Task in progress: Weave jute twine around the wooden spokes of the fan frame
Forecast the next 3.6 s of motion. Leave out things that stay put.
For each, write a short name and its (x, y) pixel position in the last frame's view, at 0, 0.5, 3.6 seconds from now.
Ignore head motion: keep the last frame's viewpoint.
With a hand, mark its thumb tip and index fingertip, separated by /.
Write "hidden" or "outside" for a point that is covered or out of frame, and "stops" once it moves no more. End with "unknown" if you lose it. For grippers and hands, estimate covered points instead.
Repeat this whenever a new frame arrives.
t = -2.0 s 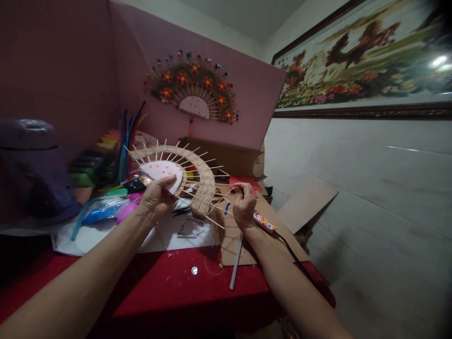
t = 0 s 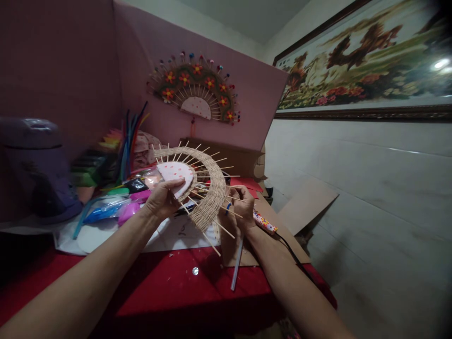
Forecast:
woven fan frame with wooden spokes: (192, 183) (190, 185) (194, 193)
jute twine strand: (230, 197) (230, 193) (237, 190)
right hand: (231, 189)/(230, 191) (238, 187)/(236, 189) (239, 185)/(240, 185)

